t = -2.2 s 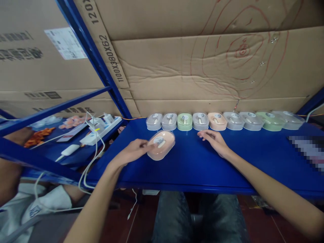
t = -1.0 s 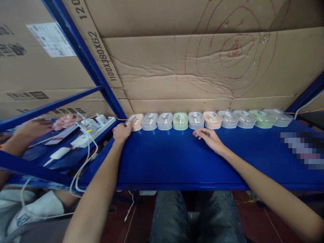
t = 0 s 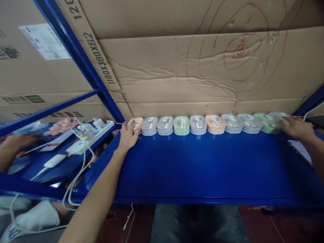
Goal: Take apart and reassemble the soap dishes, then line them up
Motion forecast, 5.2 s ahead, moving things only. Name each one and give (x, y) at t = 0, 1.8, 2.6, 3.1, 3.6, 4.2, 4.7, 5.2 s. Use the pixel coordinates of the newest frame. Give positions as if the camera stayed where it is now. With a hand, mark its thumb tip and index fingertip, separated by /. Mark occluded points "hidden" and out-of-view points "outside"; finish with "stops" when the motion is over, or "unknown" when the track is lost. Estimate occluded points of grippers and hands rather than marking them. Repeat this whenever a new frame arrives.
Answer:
gray slotted soap tray: (281, 122) (291, 108) (193, 149) (194, 149) (194, 150) (185, 147) stops
clear lid of gray dish: (281, 117) (289, 104) (193, 146) (194, 146) (196, 142) (216, 140) stops
cream base of gray dish: hidden hidden hidden hidden (195, 158) (186, 155) stops
left hand: (139, 127)/(134, 121) (127, 119)/(117, 112) (194, 162)/(197, 137) (196, 160)/(196, 138) (197, 164)/(192, 129) (185, 160)/(186, 137) stops
right hand: (278, 119)/(282, 117) (292, 111)/(308, 104) (196, 159)/(193, 144) (195, 159)/(194, 143) (199, 152)/(199, 138) (220, 150)/(210, 132) stops

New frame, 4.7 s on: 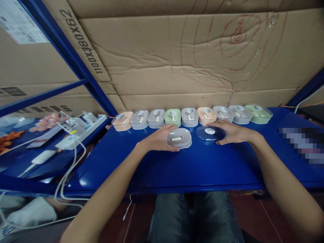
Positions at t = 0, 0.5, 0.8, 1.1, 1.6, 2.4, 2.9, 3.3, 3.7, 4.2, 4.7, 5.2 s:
gray slotted soap tray: (180, 138) (181, 138) (182, 139) (183, 141) (183, 140) (183, 138) (191, 127) (195, 133) (186, 153) (181, 155) stops
cream base of gray dish: (182, 146) (183, 146) (184, 148) (184, 150) (183, 149) (185, 148) (182, 141) (172, 135) (178, 134) stops
left hand: (180, 152)/(183, 132) (181, 152)/(183, 130) (184, 153)/(185, 129) (183, 156)/(188, 130) (179, 154)/(186, 129) (183, 153)/(184, 123) (182, 151)/(179, 117) (179, 145)/(180, 126) (177, 143)/(180, 128) (177, 138)/(177, 128) (176, 134)/(178, 129) (176, 134)/(178, 130)
right hand: (216, 144)/(206, 126) (216, 143)/(206, 125) (197, 144)/(193, 123) (188, 152)/(181, 137) (187, 150)/(182, 140) (188, 146)/(183, 136) (197, 133)/(193, 124) (202, 138)/(197, 127) (192, 160)/(186, 143) (188, 170)/(181, 145) (187, 166)/(179, 144) (186, 167)/(180, 144)

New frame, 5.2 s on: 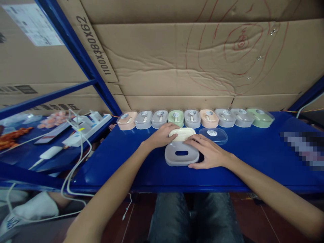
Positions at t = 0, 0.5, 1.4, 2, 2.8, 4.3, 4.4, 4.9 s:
gray slotted soap tray: (182, 154) (181, 154) (191, 128) (187, 135) (186, 137) stops
cream base of gray dish: (182, 134) (182, 134) (181, 139) (184, 146) (185, 147) stops
left hand: (178, 134)/(181, 131) (178, 135)/(181, 130) (182, 148)/(185, 126) (181, 147)/(182, 120) (181, 148)/(185, 128) (182, 151)/(185, 132) stops
right hand: (188, 167)/(182, 144) (188, 168)/(182, 144) (195, 140)/(198, 122) (192, 147)/(192, 125) (192, 147)/(188, 132) (196, 144)/(192, 130) (201, 141)/(198, 127) (209, 143)/(205, 129)

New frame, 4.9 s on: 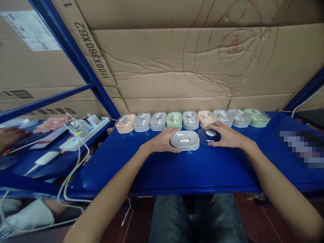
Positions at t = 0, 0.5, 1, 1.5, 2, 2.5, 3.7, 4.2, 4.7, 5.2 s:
gray slotted soap tray: (185, 140) (189, 141) (191, 143) (192, 142) (192, 142) (192, 142) (191, 144) (191, 144) (189, 144) (154, 150)
clear lid of gray dish: (210, 135) (204, 131) (194, 137) (192, 139) (192, 140) (192, 140) (191, 141) (191, 141) (189, 142) (153, 147)
cream base of gray dish: (186, 149) (190, 150) (193, 151) hidden hidden hidden hidden hidden hidden hidden
left hand: (181, 153)/(184, 133) (187, 154)/(186, 131) (190, 155)/(189, 129) (191, 156)/(187, 127) (191, 156)/(188, 128) (192, 155)/(189, 129) (191, 156)/(192, 131) (191, 156)/(192, 132) (189, 158)/(191, 133) (155, 161)/(153, 141)
right hand: (208, 144)/(203, 130) (199, 139)/(196, 125) (192, 146)/(188, 129) (190, 150)/(186, 133) (190, 151)/(186, 135) (190, 150)/(185, 135) (189, 153)/(184, 136) (189, 153)/(185, 134) (188, 156)/(188, 129) (188, 154)/(185, 135)

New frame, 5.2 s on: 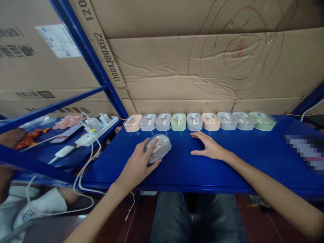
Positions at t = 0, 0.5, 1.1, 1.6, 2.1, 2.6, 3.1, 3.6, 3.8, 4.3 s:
gray slotted soap tray: (158, 148) (122, 148) (119, 146) (121, 145) (122, 144) (118, 146) stops
clear lid of gray dish: (158, 146) (121, 146) (119, 143) (121, 142) (122, 142) (117, 143) stops
green slotted soap tray: (263, 122) (263, 122) (263, 122) (259, 120) (277, 118) (195, 140) (193, 144) (194, 144) (194, 145) (191, 143)
clear lid of green dish: (263, 117) (263, 117) (263, 117) (259, 116) (281, 115) (194, 137) (192, 141) (193, 141) (194, 141) (216, 125)
left hand: (159, 159)/(158, 140) (127, 155)/(125, 140) (126, 150)/(124, 139) (127, 151)/(127, 137) (133, 147)/(131, 134) (195, 151)/(194, 122) (193, 157)/(195, 133) (194, 157)/(194, 132) (195, 158)/(194, 129) (193, 158)/(192, 133)
right hand: (191, 154)/(188, 136) (191, 152)/(188, 138) (201, 138)/(199, 133) (257, 126)/(259, 115) (276, 118)/(288, 115) (201, 150)/(193, 133) (194, 154)/(189, 135) (193, 154)/(189, 135) (194, 152)/(190, 135) (214, 133)/(210, 122)

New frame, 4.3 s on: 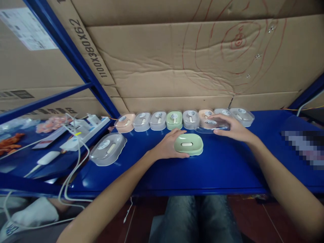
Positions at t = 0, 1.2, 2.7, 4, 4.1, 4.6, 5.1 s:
clear lid of green dish: (214, 124) (214, 135) (218, 135) stops
left hand: (190, 159)/(189, 132) (190, 159)/(190, 136) (189, 157)/(184, 125) (186, 157)/(183, 122) (186, 157)/(185, 123) (188, 158)/(190, 131) (189, 158)/(190, 133)
right hand: (212, 132)/(208, 120) (216, 142)/(212, 126) (192, 147)/(187, 136) (194, 147)/(187, 137) (193, 150)/(185, 138) (191, 153)/(183, 142) (193, 153)/(184, 141)

